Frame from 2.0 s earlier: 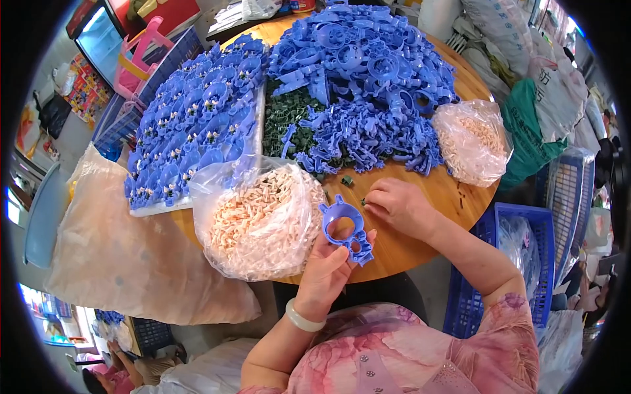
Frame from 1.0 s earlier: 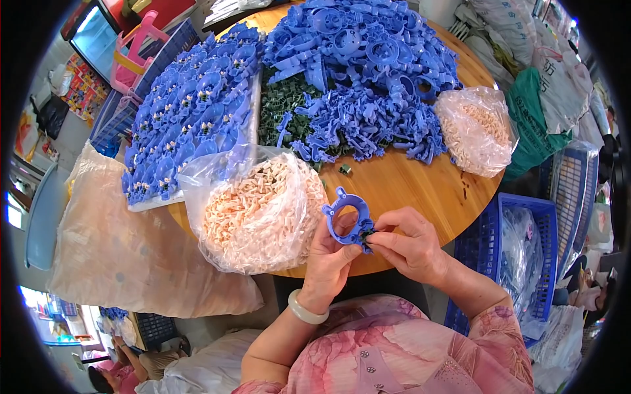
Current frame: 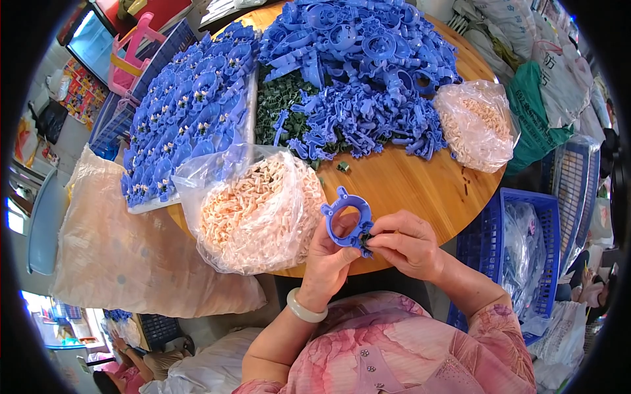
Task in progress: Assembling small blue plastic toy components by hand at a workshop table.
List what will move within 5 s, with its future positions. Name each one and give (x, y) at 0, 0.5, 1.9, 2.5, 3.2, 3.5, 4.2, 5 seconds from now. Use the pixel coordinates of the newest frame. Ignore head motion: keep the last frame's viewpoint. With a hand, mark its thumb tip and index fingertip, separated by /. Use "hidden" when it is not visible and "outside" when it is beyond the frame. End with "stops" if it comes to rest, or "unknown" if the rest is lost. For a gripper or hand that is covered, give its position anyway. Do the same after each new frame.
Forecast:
blue plastic ring-shaped toy shell: (349, 223) (347, 223) (350, 218) (356, 220) (351, 220) (348, 219) (343, 227) (348, 239)
small peach plastic peg: hidden hidden hidden hidden (315, 178) (363, 190) (358, 241) (361, 248)
left hand: (359, 251)/(346, 206) (358, 252)/(344, 207) (354, 243)/(341, 203) (358, 241)/(350, 201) (351, 241)/(346, 197) (347, 239)/(346, 202) (362, 253)/(332, 197) (374, 255)/(341, 210)
right hand: (372, 248)/(373, 241) (370, 250)/(372, 242) (372, 248)/(365, 239) (292, 169)/(290, 169) (324, 181)/(322, 175) (374, 184)/(371, 181) (369, 241)/(372, 237) (370, 250)/(376, 246)

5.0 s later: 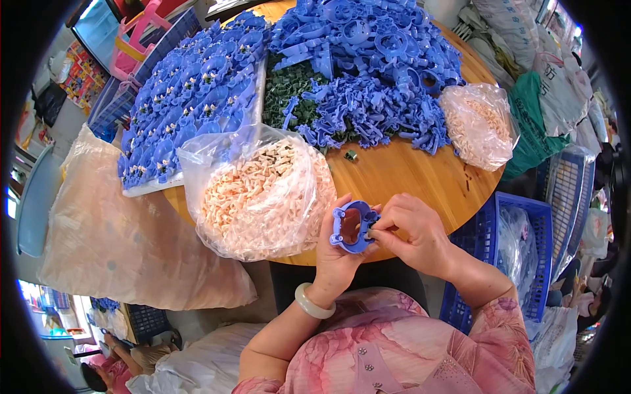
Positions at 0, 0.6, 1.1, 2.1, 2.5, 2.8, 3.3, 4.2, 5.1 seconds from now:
blue plastic ring-shaped toy shell: (355, 227) (356, 230) (354, 223) (377, 205) (375, 208) (373, 202) (372, 204) (376, 209) (378, 215)
small dark green plastic insert: hidden hidden (375, 232) (392, 219) (390, 223) (389, 216) (388, 219) (394, 225) (396, 225)
small peach plastic peg: (369, 235) (372, 240) (368, 237) (383, 220) (382, 224) (379, 217) (379, 219) (386, 226) (390, 230)
small peach plastic peg: hidden hidden hidden hidden (487, 114) (427, 188) (419, 195) (401, 210) (395, 213)
left hand: (380, 243)/(349, 196) (385, 253)/(349, 199) (378, 249)/(345, 194) (387, 224)/(377, 192) (382, 229)/(374, 194) (378, 221)/(371, 188) (376, 224)/(369, 189) (386, 234)/(367, 187) (397, 243)/(367, 188)
right hand: (377, 237)/(383, 233) (378, 241)/(381, 235) (382, 235)/(383, 227) (475, 120)/(475, 116) (493, 119)/(488, 113) (432, 193)/(427, 183) (435, 209)/(427, 201) (413, 216)/(413, 210) (403, 219)/(405, 214)

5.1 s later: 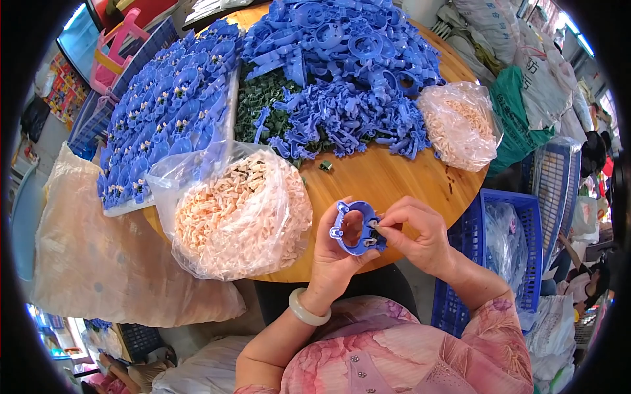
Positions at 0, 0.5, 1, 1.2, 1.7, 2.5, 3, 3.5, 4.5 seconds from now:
blue plastic ring-shaped toy shell: (356, 228) (358, 231) (356, 221) (358, 221) (374, 225) (372, 218) stops
small dark green plastic insert: (376, 236) (376, 238) (372, 239) (373, 241) (375, 248) (362, 233) (355, 224) stops
small peach plastic peg: (374, 225) (374, 227) (372, 227) (373, 228) (383, 239) hidden hidden hidden hidden
left hand: (378, 255)/(343, 199) (380, 259)/(346, 201) (363, 246)/(354, 202) (362, 245)/(354, 203) (362, 237)/(372, 207) (363, 237)/(367, 214) (341, 218)/(342, 196) stops
right hand: (383, 230)/(385, 225) (380, 233)/(384, 229) (384, 221)/(386, 215) (379, 232)/(384, 225) (377, 203)/(373, 194) (381, 194)/(378, 192) (376, 207)/(376, 199) (409, 167)/(410, 157) (426, 196)/(415, 186)

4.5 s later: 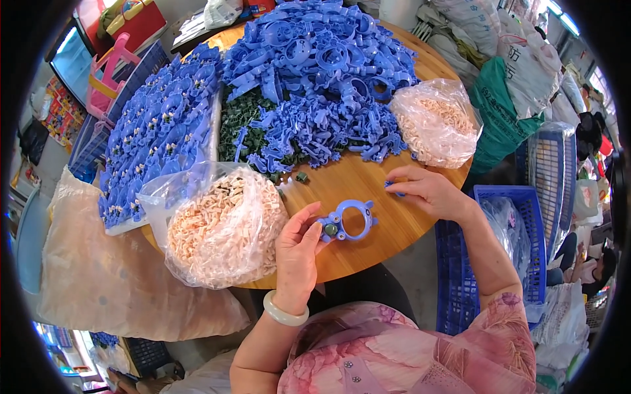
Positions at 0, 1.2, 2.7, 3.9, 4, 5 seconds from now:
small blue plastic toy arm: (394, 187) (347, 219) (347, 216) (346, 212) stops
small blue plastic toy arm: hidden hidden hidden (384, 184) (384, 184) (354, 235)
left hand: (317, 224)/(317, 205) (327, 227)/(323, 205) (332, 227)/(330, 207) (321, 225)/(320, 208) stops
right hand: (405, 198)/(391, 189) (364, 224)/(357, 220) (359, 226)/(352, 216) (391, 190)/(388, 180) (391, 190)/(388, 180) (363, 240)/(358, 231)

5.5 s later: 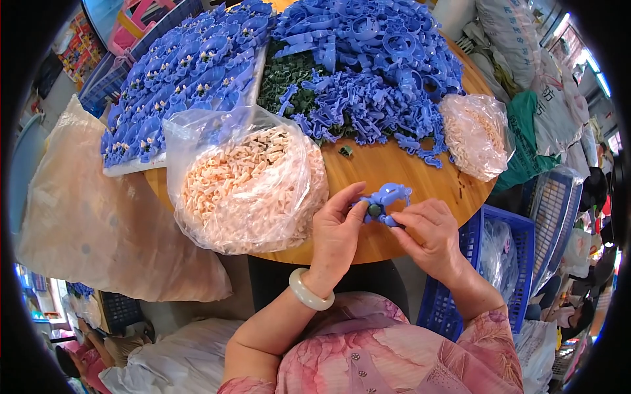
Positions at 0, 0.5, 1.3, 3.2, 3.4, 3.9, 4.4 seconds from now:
blue plastic ring-shaped toy shell: (385, 205) (386, 206) (388, 206) (385, 197) (384, 189) (382, 146) (220, 46)
small dark green plastic insert: (375, 210) (376, 212) (375, 210) (378, 204) (376, 197) hidden hidden
small blue plastic toy arm: (388, 194) (390, 196) (389, 194) (392, 186) (394, 178) hidden hidden
small blue plastic toy arm: (390, 222) (389, 223) (394, 224) (394, 215) (394, 208) (390, 158) hidden
left hand: (364, 203)/(363, 184) (366, 204)/(365, 185) (365, 203)/(365, 183) (372, 203)/(373, 188) (367, 193)/(371, 179) (364, 143)/(364, 129) (226, 46)/(218, 30)
right hand: (398, 230)/(397, 218) (395, 230)/(396, 220) (407, 205)/(412, 178) (400, 218)/(405, 179) (401, 199)/(405, 168) (412, 160)/(426, 120) (400, 169)/(398, 145)

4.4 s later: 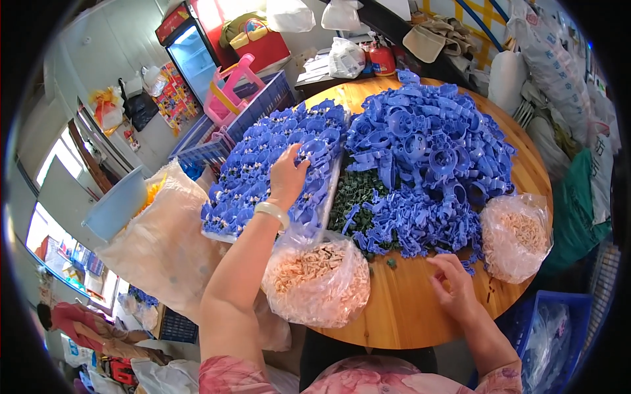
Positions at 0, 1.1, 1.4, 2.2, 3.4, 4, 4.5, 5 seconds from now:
blue plastic ring-shaped toy shell: (304, 154) (325, 147) stops
blue plastic ring-shaped toy shell: hidden hidden (441, 160) (412, 249) (398, 289) (378, 294) (399, 291) (397, 293)
small dark green plastic insert: (391, 263) (391, 263) (391, 263) hidden hidden (414, 283) (400, 310) (398, 310)
left hand: (307, 162)/(299, 146) (338, 155)/(332, 144) (436, 172)/(444, 154) (402, 264)/(408, 257) (382, 305)/(392, 281) (369, 306)/(378, 283) (386, 303)/(396, 283) (388, 310)/(396, 285)
right hand: (433, 278)/(431, 260) (430, 286)/(425, 273) (425, 286)/(422, 276) (435, 280)/(437, 253) (402, 255)/(393, 249) (420, 287)/(420, 282) (408, 317)/(409, 311) (405, 324)/(401, 317)

